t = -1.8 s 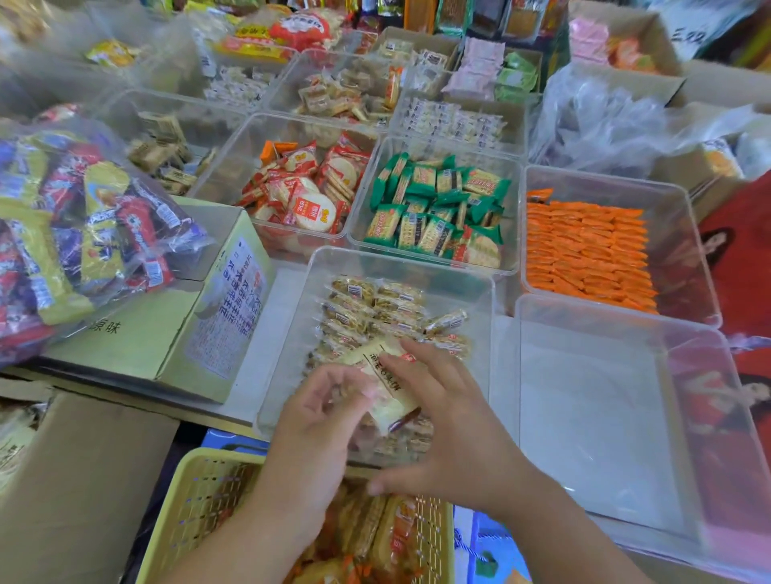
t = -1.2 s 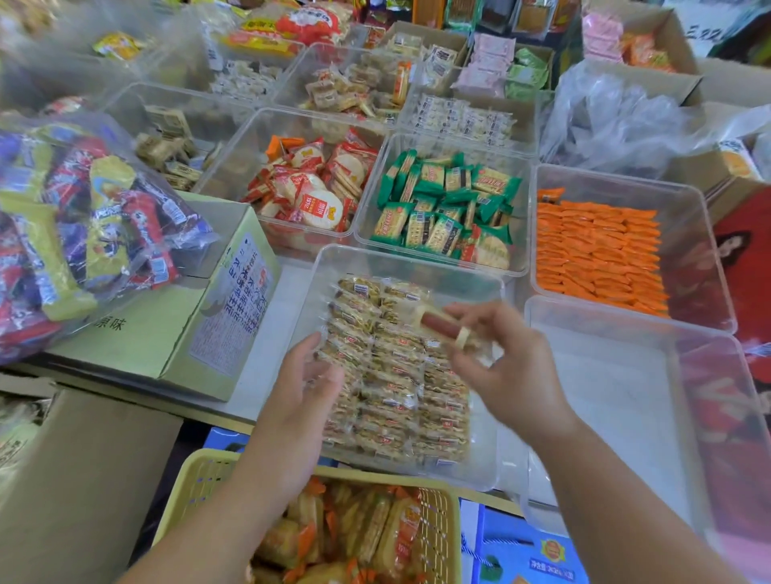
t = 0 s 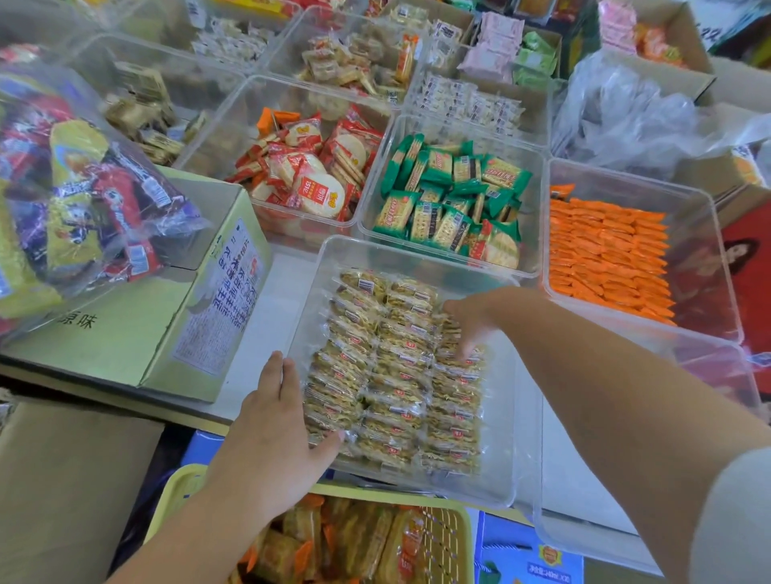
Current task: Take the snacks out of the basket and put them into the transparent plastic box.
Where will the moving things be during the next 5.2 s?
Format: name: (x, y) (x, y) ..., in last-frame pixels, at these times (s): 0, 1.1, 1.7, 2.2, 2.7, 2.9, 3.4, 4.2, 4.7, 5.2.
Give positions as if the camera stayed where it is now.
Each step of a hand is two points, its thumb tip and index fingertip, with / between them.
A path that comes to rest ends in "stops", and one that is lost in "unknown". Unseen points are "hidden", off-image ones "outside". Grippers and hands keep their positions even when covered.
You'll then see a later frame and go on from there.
cream wrapped biscuit packet: hidden hidden outside outside outside outside hidden (481, 319) (450, 299) (459, 303)
cream wrapped biscuit packet: hidden hidden hidden hidden hidden hidden hidden (254, 435) (308, 409) (304, 405)
left hand: (345, 419)/(283, 346) (344, 431)/(304, 353) outside outside outside outside outside (237, 429)/(234, 406) (289, 406)/(293, 376) (284, 402)/(284, 372)
right hand: (457, 359)/(446, 308) (444, 369)/(439, 330) outside outside outside outside outside (481, 334)/(477, 306) (477, 309)/(465, 305) (422, 330)/(467, 293)

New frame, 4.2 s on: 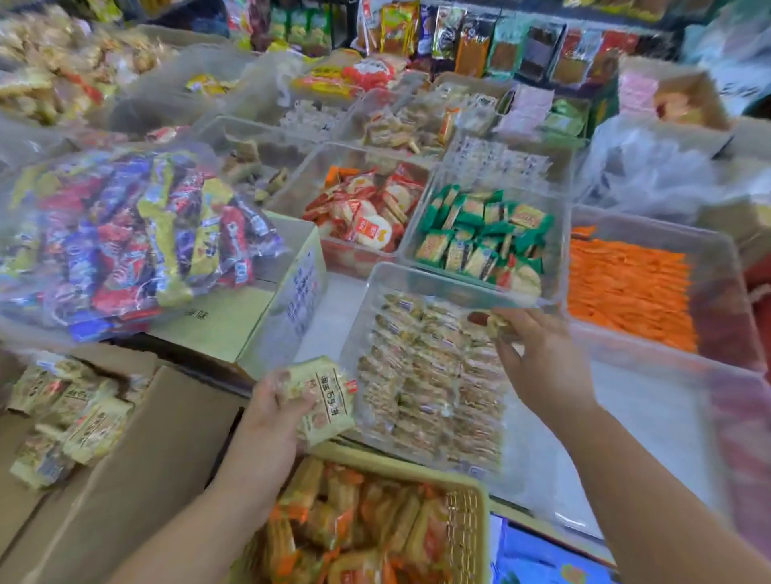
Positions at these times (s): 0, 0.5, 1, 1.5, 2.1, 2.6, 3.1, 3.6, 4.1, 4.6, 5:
cream wrapped biscuit packet: (498, 325) (478, 319) (484, 320) (484, 320) (484, 320) (484, 320) hidden hidden hidden hidden hidden
cream wrapped biscuit packet: (319, 400) (358, 391) (355, 388) (356, 388) (355, 390) (353, 412) hidden hidden hidden hidden hidden
cream wrapped biscuit packet: (99, 430) (99, 430) (99, 430) (99, 430) (99, 430) (99, 430) (99, 430) (99, 430) (99, 430) (129, 431) (112, 429)
cream wrapped biscuit packet: (39, 460) (39, 460) (39, 460) (39, 460) (39, 460) (39, 460) (39, 460) (50, 448) (85, 464) (109, 467) (98, 463)
left hand: (308, 395)/(308, 376) (343, 387)/(348, 364) (340, 385)/(342, 360) (342, 383)/(346, 361) (338, 349)/(359, 367) (324, 400)/(321, 373) (178, 511)/(182, 471) (29, 455)/(7, 439) (67, 451)/(65, 425) (117, 424)/(114, 417) (97, 435)/(76, 435)
right hand: (500, 340)/(497, 318) (502, 330)/(492, 326) (452, 342)/(493, 314) (447, 335)/(489, 317) (384, 406)/(370, 367) (348, 420)/(364, 413) (304, 429)/(316, 393) (18, 537)/(69, 494) (57, 525)/(69, 494) (41, 526)/(68, 494) (51, 528)/(77, 494)

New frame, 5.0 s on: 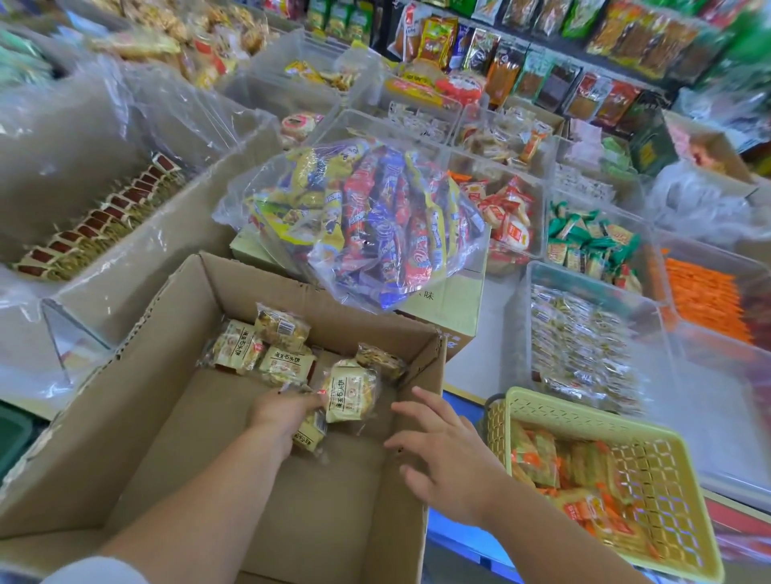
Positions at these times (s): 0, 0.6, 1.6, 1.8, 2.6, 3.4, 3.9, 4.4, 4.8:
cream wrapped biscuit packet: (348, 393) (415, 380) (547, 378) (543, 376) hidden (588, 380) (588, 380) hidden hidden
cream wrapped biscuit packet: (307, 426) (343, 416) (556, 425) (557, 420) (604, 387) (618, 335) (546, 354) hidden hidden
left hand: (330, 399)/(306, 398) (396, 395)/(318, 351) (565, 398)/(536, 389) (584, 395)/(515, 379) (598, 417)/(642, 400) (590, 419)/(569, 370) (582, 422)/(561, 376) (517, 409)/(495, 393) (332, 401)/(304, 396)
right hand: (402, 464)/(384, 442) (436, 406)/(452, 343) (561, 357)/(560, 355) (558, 345)/(551, 348) (646, 382)/(617, 359) (631, 346)/(640, 341) (563, 366)/(549, 347) (516, 386)/(502, 362) (411, 410)/(397, 400)

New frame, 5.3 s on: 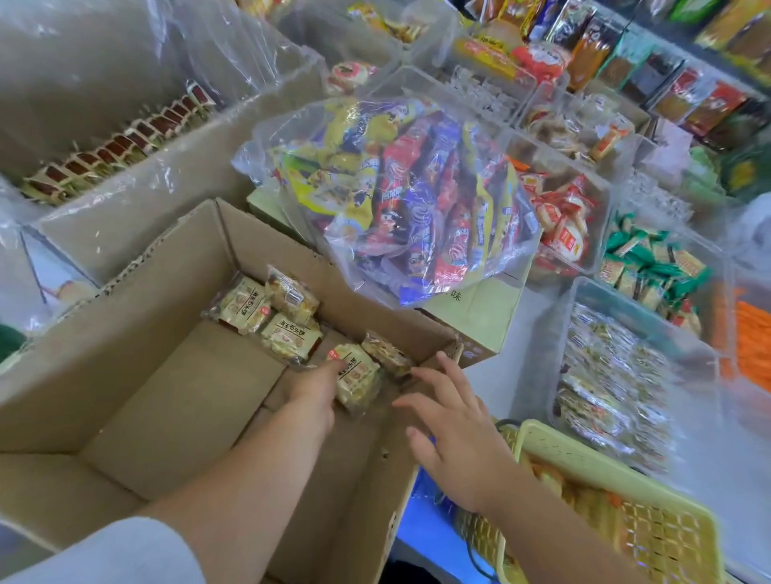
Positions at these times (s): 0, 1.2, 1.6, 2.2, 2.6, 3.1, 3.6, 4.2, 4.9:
cream wrapped biscuit packet: (387, 354) (335, 348) (526, 386) (689, 437) (708, 455) (728, 477) (691, 389) (578, 377) hidden
cream wrapped biscuit packet: (355, 374) (244, 425) (351, 440) (604, 475) (661, 487) (681, 481) (653, 467) (625, 462) (646, 460)
left hand: (351, 364)/(337, 373) (224, 419)/(238, 387) (361, 431)/(322, 376) (617, 447)/(572, 415) (687, 443)/(641, 427) (714, 472)/(644, 425) (672, 456)/(613, 415) (641, 450)/(581, 415) (649, 451)/(602, 406)
right hand: (410, 424)/(394, 402) (337, 381)/(329, 364) (563, 425)/(588, 308) (716, 462)/(720, 421) (706, 495)/(751, 491) (742, 506)/(701, 433) (696, 396)/(713, 389) (598, 380)/(583, 358) (763, 437)/(672, 409)

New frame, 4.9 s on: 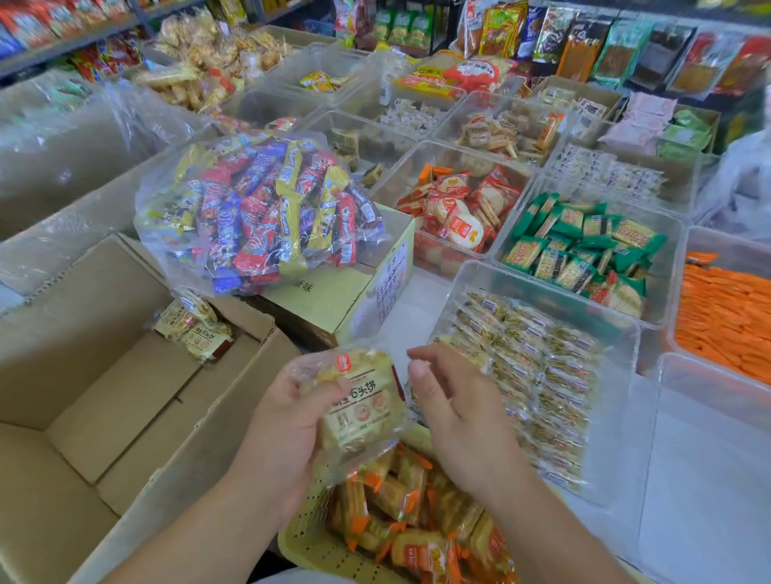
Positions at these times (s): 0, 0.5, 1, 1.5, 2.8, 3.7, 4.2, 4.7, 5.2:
cream wrapped biscuit packet: (359, 403) (394, 406) (357, 395) (340, 403) (517, 279) hidden hidden hidden hidden
cream wrapped biscuit packet: hidden (410, 395) (490, 318) (450, 331) hidden hidden hidden hidden hidden
cream wrapped biscuit packet: (207, 342) (207, 342) (207, 342) (207, 342) (207, 342) (207, 342) (207, 342) (216, 334) (223, 342)
left hand: (356, 393)/(347, 359) (433, 458)/(422, 366) (340, 361)/(362, 353) (322, 373)/(345, 368) (442, 407)/(400, 354) (261, 365)/(248, 350) (188, 325)/(180, 344) (168, 283)/(196, 306) (188, 322)/(191, 326)
right hand: (417, 361)/(400, 354) (441, 368)/(392, 370) (490, 321)/(495, 277) (454, 333)/(450, 324) (511, 280)/(516, 276) (277, 354)/(292, 334) (181, 380)/(218, 392) (179, 384)/(219, 392) (185, 386)/(221, 395)

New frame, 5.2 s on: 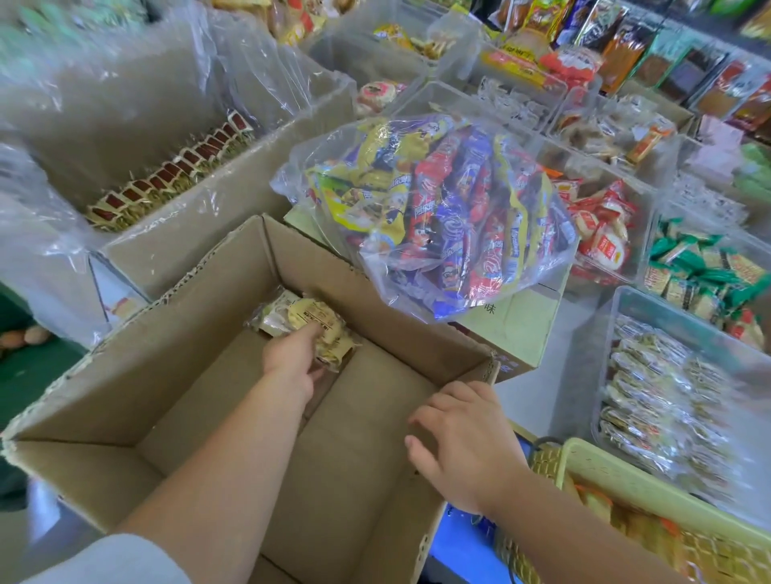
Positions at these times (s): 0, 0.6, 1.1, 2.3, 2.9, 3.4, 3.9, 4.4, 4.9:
cream wrapped biscuit packet: (316, 321) (283, 305) (290, 331) (686, 464) (620, 414) (641, 428) (700, 443) (679, 317) (622, 332)
cream wrapped biscuit packet: (334, 348) (297, 330) (304, 374) (694, 386) (619, 338) hidden hidden hidden hidden
cream wrapped biscuit packet: (275, 314) (259, 308) (257, 339) hidden hidden hidden hidden (585, 404) (588, 402)
left hand: (323, 331)/(315, 332) (301, 314)/(291, 311) (310, 350)/(301, 343) outside/(689, 415) (662, 424)/(634, 397) (700, 434)/(643, 400) (662, 424)/(662, 417) (639, 416)/(628, 401) (653, 421)/(629, 397)
right hand: (405, 431)/(419, 434) (403, 433)/(420, 434) (402, 436)/(403, 396) (747, 424)/(741, 379) (650, 354)/(632, 329) (700, 430)/(719, 355) outside (700, 325)/(701, 323) (652, 336)/(634, 325)

